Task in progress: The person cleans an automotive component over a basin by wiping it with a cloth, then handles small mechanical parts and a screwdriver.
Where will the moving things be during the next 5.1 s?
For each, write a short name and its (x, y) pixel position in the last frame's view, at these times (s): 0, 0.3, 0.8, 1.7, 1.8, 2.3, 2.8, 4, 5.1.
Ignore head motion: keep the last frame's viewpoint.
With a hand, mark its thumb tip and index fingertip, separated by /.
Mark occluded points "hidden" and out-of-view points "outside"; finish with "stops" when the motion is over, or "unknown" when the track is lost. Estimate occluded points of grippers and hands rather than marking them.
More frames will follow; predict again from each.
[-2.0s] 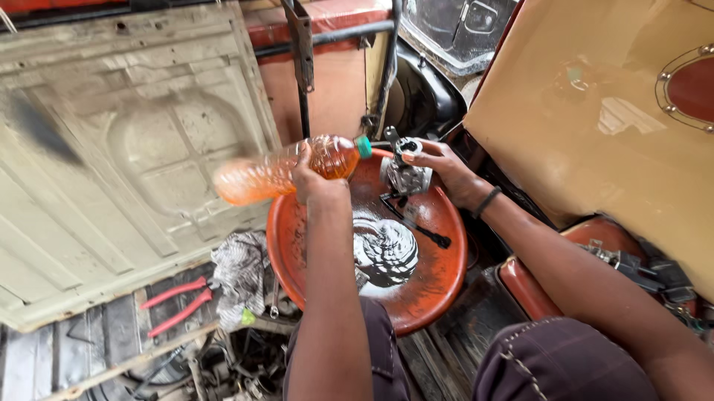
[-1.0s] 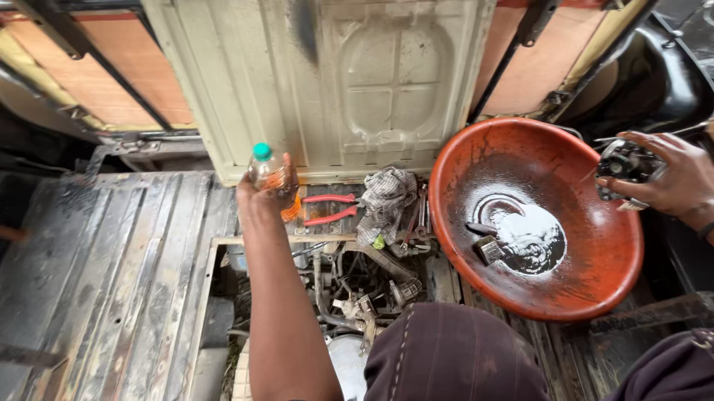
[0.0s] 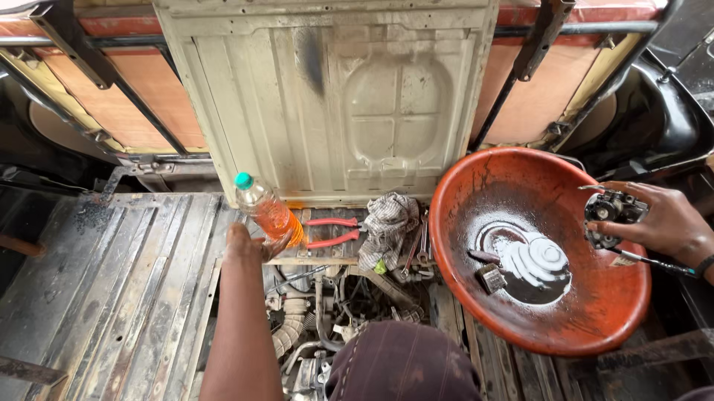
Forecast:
metal throttle body with black hose: (611, 217) (602, 212) (594, 222) (593, 222) (594, 225) (588, 225) (587, 233) (551, 180) (535, 155)
grey striped cloth: (389, 229) (389, 229) (392, 218) (395, 238) (393, 238) (342, 235) (349, 213) (501, 233) (542, 240)
left hand: (233, 226)/(243, 230) (248, 233)/(253, 239) (382, 224)/(379, 224) (383, 216)/(381, 215) (379, 210)/(377, 214) (363, 214)/(358, 209) (320, 218)/(307, 198) (519, 129)/(544, 135) (550, 148)/(570, 154)
right hand: (592, 230)/(605, 186) (586, 223)/(598, 178) (581, 235)/(582, 196) (582, 232)/(591, 194) (581, 233)/(595, 190) (578, 230)/(588, 194) (575, 243)/(581, 205) (565, 147)/(554, 124) (541, 219)/(531, 212)

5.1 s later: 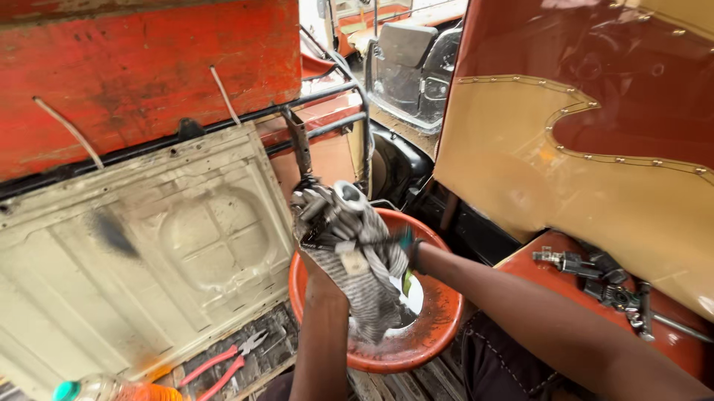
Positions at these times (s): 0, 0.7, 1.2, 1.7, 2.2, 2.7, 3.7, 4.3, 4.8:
metal throttle body with black hose: (330, 212) (327, 195) (338, 196) (306, 222) (294, 230) (298, 239) (339, 222) (327, 222) (341, 200)
grey striped cloth: (363, 273) (362, 278) (360, 249) (335, 260) (323, 259) (340, 238) (341, 273) (341, 265) (346, 221)
left hand: (316, 214)/(334, 210) (322, 218)/(331, 213) (310, 213)/(332, 208) (280, 216)/(301, 209) (258, 217)/(279, 207) (272, 233)/(290, 220) (310, 213)/(324, 209) (307, 216)/(324, 209) (317, 202)/(323, 199)
right hand: (371, 248)/(364, 246) (368, 217)/(364, 214) (364, 175)/(353, 182) (341, 250)/(350, 234) (351, 255)/(337, 249) (358, 204)/(346, 182) (371, 220)/(359, 210) (352, 236)/(353, 190) (366, 204)/(346, 211)

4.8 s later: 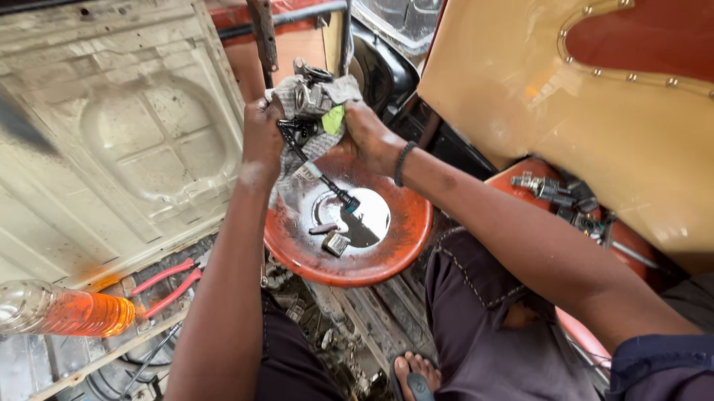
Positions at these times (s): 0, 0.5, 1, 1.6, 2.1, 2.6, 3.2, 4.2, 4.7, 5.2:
metal throttle body with black hose: (309, 98) (317, 129) (321, 126) (328, 133) (349, 137) (337, 118) (353, 130) (346, 121) (387, 110) (365, 105)
grey striped cloth: (315, 125) (325, 178) (331, 149) (322, 167) (335, 145) (309, 160) (315, 128) (296, 156) (358, 166) (356, 145)
left hand: (279, 96)/(287, 95) (291, 128)/(308, 127) (295, 124)/(295, 125) (302, 128)/(297, 105) (315, 142)/(323, 134) (302, 132)/(303, 134) (325, 100)/(321, 106) (304, 124)/(307, 115) (355, 149)/(365, 135) (343, 110)/(339, 98)
right hand: (339, 106)/(315, 113) (338, 126)/(319, 109) (382, 86)/(391, 58) (326, 96)/(322, 90) (389, 88)/(375, 78) (316, 105)/(343, 125) (340, 84)/(365, 124) (346, 86)/(364, 120) (403, 69)/(392, 91) (367, 75)/(353, 96)

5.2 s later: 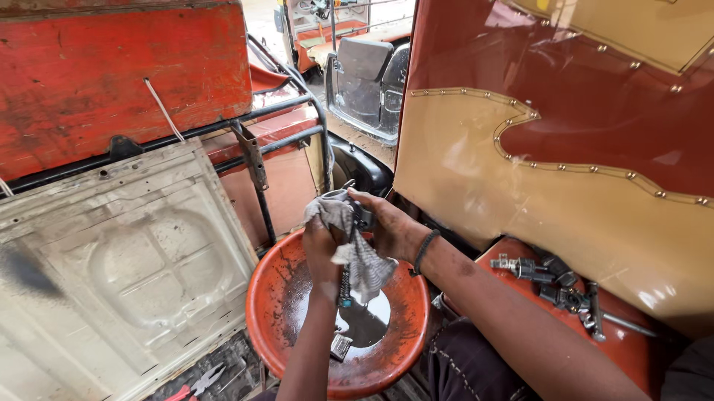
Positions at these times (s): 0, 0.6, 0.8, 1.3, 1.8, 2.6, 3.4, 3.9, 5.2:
metal throttle body with black hose: (354, 214) (359, 209) (382, 203) (396, 201) (405, 191) (393, 210) (370, 215) (388, 209) (369, 200)
grey striped cloth: (351, 247) (328, 247) (317, 256) (361, 298) (315, 252) (378, 286) (371, 258) (364, 292) (310, 260)
left hand: (336, 219)/(332, 209) (299, 220)/(301, 216) (321, 234)/(318, 215) (359, 264)/(363, 259) (327, 259)/(329, 230) (379, 270)/(389, 264) (356, 231)/(352, 233) (339, 249)/(346, 242) (369, 224)/(355, 216)
right hand: (352, 191)/(343, 207) (369, 182)/(366, 194) (388, 177)/(380, 185) (405, 178)/(399, 184) (418, 174)/(400, 161) (397, 187)/(391, 192) (369, 200)/(367, 202) (398, 188)/(400, 192) (390, 181)/(388, 181)

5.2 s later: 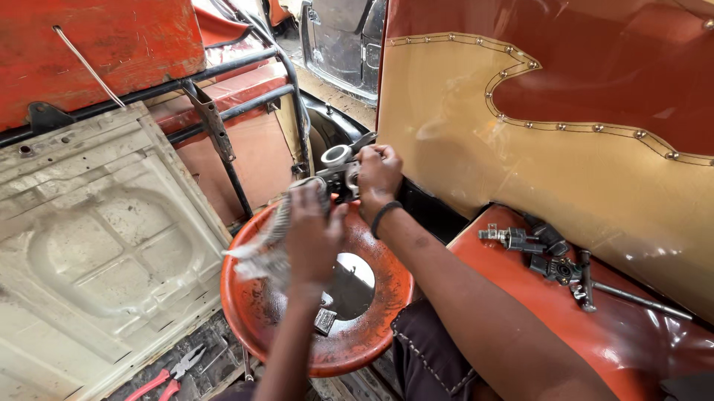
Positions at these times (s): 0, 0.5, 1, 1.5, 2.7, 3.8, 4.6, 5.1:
metal throttle body with black hose: (341, 173) (363, 169) (348, 177) (338, 188) (344, 182) (378, 172) (340, 217) (349, 199)
grey striped cloth: (271, 243) (310, 251) (290, 199) (284, 210) (296, 238) (280, 217) (332, 296) (319, 311)
left hand: (339, 201)/(323, 191) (292, 222)/(289, 202) (342, 200)/(335, 167) (227, 191)/(231, 178) (238, 209)/(250, 202) (262, 218)/(265, 194) (302, 188)/(305, 189) (310, 211)/(299, 219)
right hand: (365, 151)/(363, 151) (383, 153)/(381, 155) (353, 170)/(348, 171) (361, 175)/(351, 172) (360, 169)/(338, 160) (396, 156)/(371, 143) (336, 199)/(331, 204) (348, 182)/(339, 189)

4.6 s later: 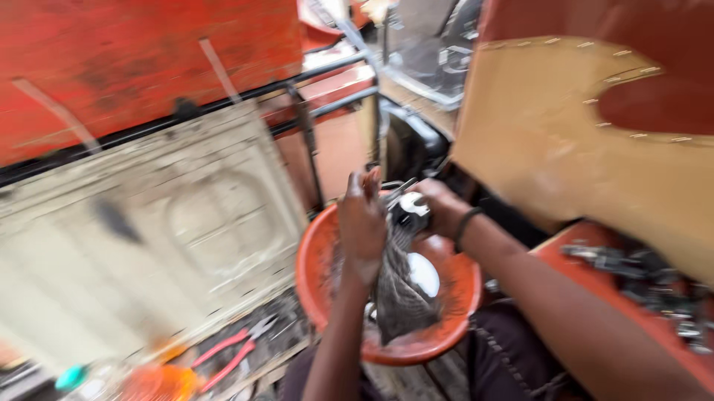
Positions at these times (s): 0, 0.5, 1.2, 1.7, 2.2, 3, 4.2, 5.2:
metal throttle body with black hose: (406, 212) (415, 195) (399, 199) (345, 237) (361, 272) (409, 201) (440, 182) (433, 180)
grey striped cloth: (399, 284) (382, 298) (397, 259) (293, 337) (308, 310) (328, 275) (416, 179) (403, 177)
left hand: (380, 180)/(381, 181) (382, 202)/(370, 209) (403, 198)/(390, 183) (378, 254)/(370, 218) (398, 262)/(369, 222) (381, 189)/(383, 199) (411, 199)/(418, 186) (420, 211)/(421, 201)
right hand: (403, 194)/(398, 198) (417, 179)/(406, 185) (413, 178)/(401, 184) (378, 209)/(359, 223) (396, 255)/(369, 241) (423, 178)/(396, 188) (473, 169)/(445, 167) (462, 165)/(451, 171)

